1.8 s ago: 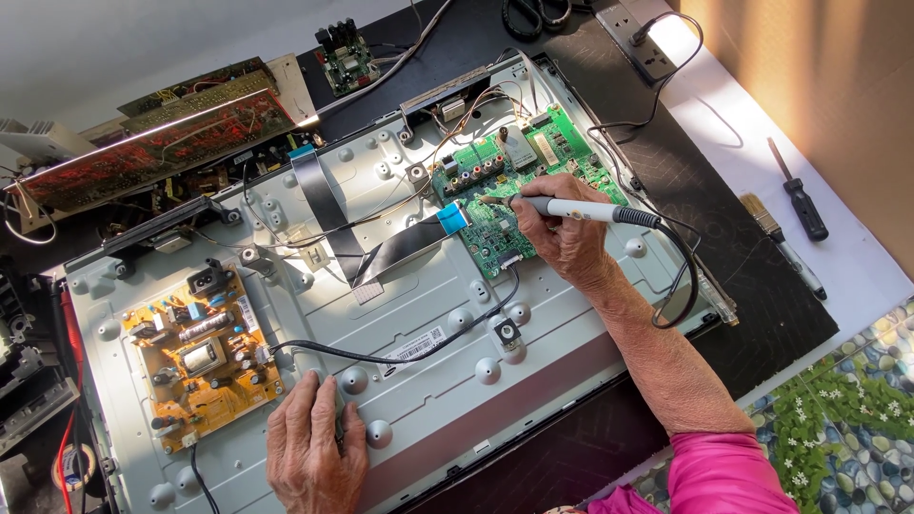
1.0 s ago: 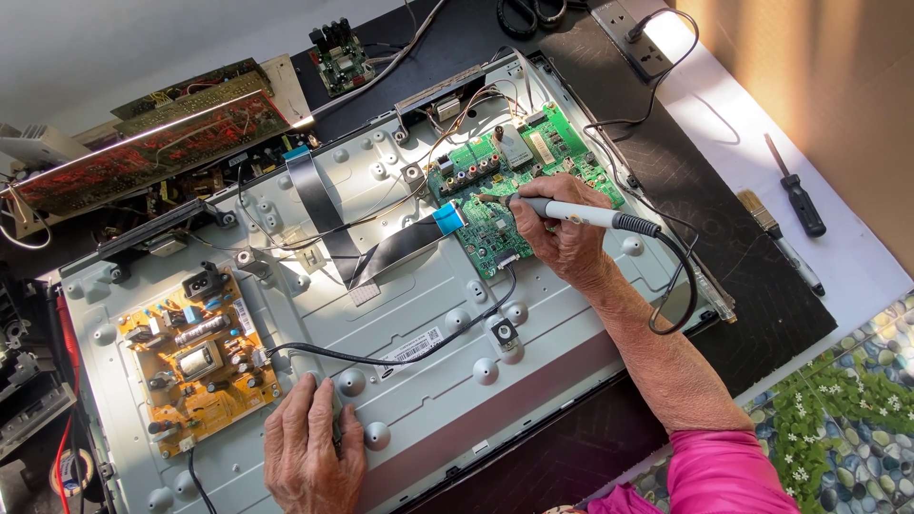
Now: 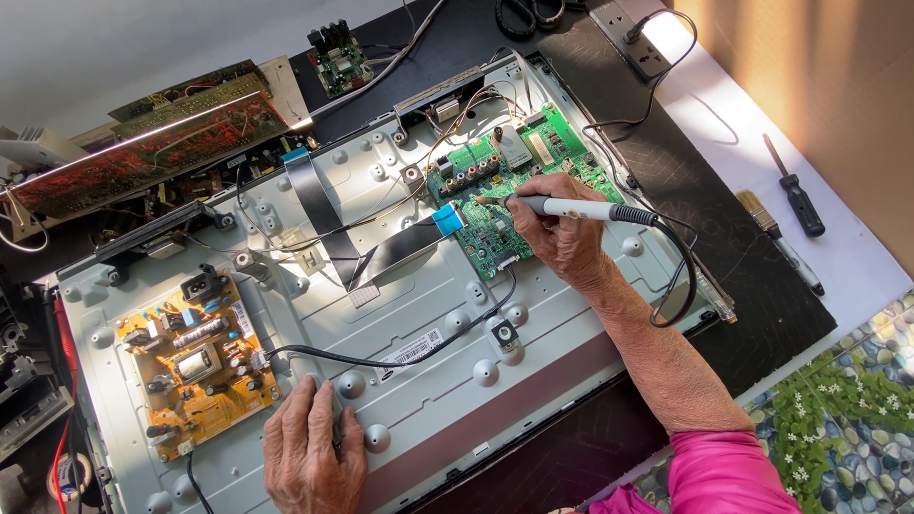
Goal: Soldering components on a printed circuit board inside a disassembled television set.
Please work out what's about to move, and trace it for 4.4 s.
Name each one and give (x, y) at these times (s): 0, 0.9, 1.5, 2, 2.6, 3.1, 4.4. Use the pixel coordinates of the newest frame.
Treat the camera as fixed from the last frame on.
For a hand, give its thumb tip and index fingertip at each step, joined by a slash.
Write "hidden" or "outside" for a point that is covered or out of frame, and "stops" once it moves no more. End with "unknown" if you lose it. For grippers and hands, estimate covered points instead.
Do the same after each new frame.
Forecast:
white and gray soldering iron: (566, 207) (572, 212) (570, 214) (570, 214) (559, 230) (555, 224) (566, 211)

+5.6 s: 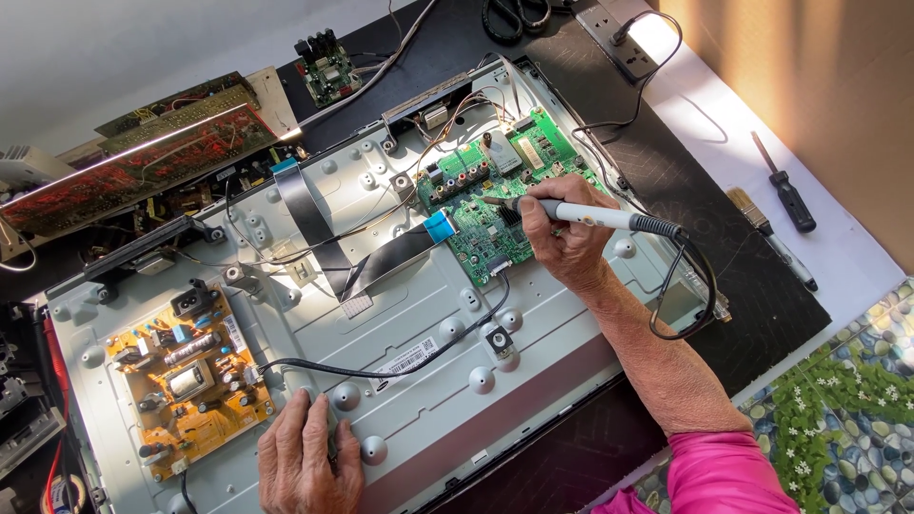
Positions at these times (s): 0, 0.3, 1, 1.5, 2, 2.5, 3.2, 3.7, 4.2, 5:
white and gray soldering iron: (581, 214) (592, 206) (589, 201) (587, 202) (584, 211) (582, 210) (581, 214) (574, 223) (559, 237) (556, 228)
right hand: (527, 198)/(532, 193) (544, 189)/(546, 191) (536, 187)/(540, 189) (535, 188)/(538, 189) (537, 195)/(539, 199) (533, 197)/(536, 199) (534, 199)/(536, 201) (529, 204)/(532, 205) (514, 210)/(522, 214) (495, 208)/(505, 210)

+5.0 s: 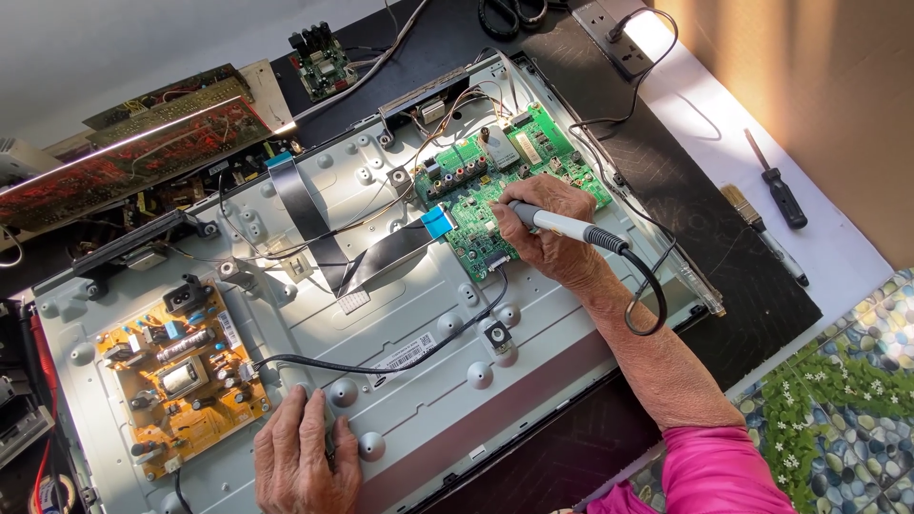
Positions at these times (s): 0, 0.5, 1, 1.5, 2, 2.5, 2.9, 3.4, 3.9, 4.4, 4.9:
white and gray soldering iron: (554, 223) (564, 216) (576, 196) (576, 203) (579, 192) (577, 202) (585, 186) (580, 113) stops
right hand: (494, 203)/(503, 205) (507, 202)/(508, 206) (511, 192)/(514, 198) (513, 195)/(517, 201) (517, 190)/(521, 197) (516, 191)/(528, 205) (522, 179)/(538, 200) (514, 148)/(533, 152) (524, 138)/(541, 131) (521, 141)/(540, 136) (525, 141)/(540, 139)

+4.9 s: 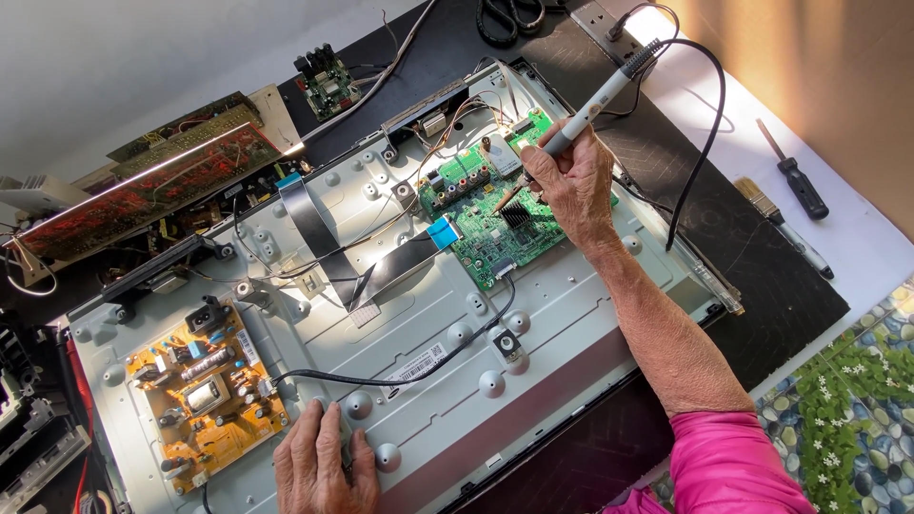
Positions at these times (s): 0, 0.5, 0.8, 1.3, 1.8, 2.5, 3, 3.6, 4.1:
right hand: (524, 149)/(540, 146) (526, 147)/(542, 145) (524, 148)/(541, 147) (524, 150)/(541, 147) (523, 154)/(535, 148) (523, 153)/(536, 148) (525, 153)/(538, 151) (518, 159)/(533, 153) (514, 166)/(533, 160)

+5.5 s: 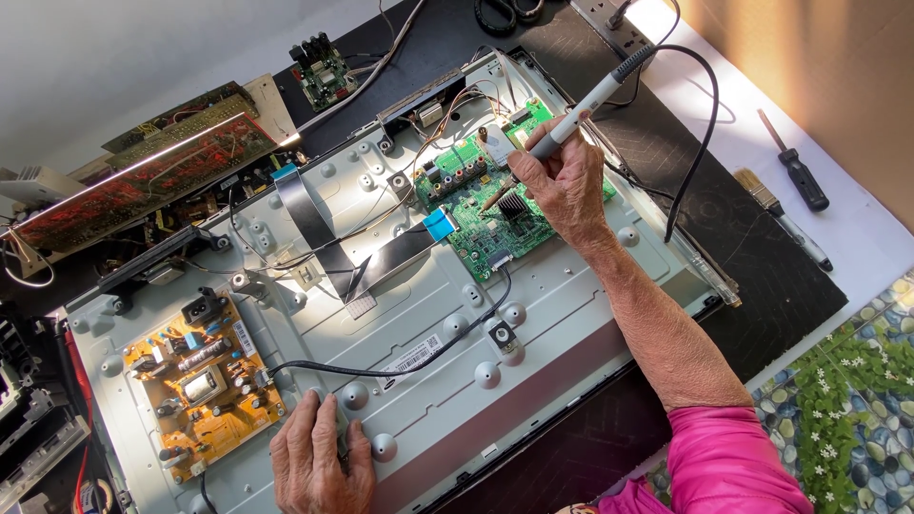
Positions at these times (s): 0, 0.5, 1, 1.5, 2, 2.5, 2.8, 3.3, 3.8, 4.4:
right hand: (509, 155)/(527, 148) (509, 155)/(528, 147) (506, 161)/(526, 155) (504, 169)/(525, 163) stops

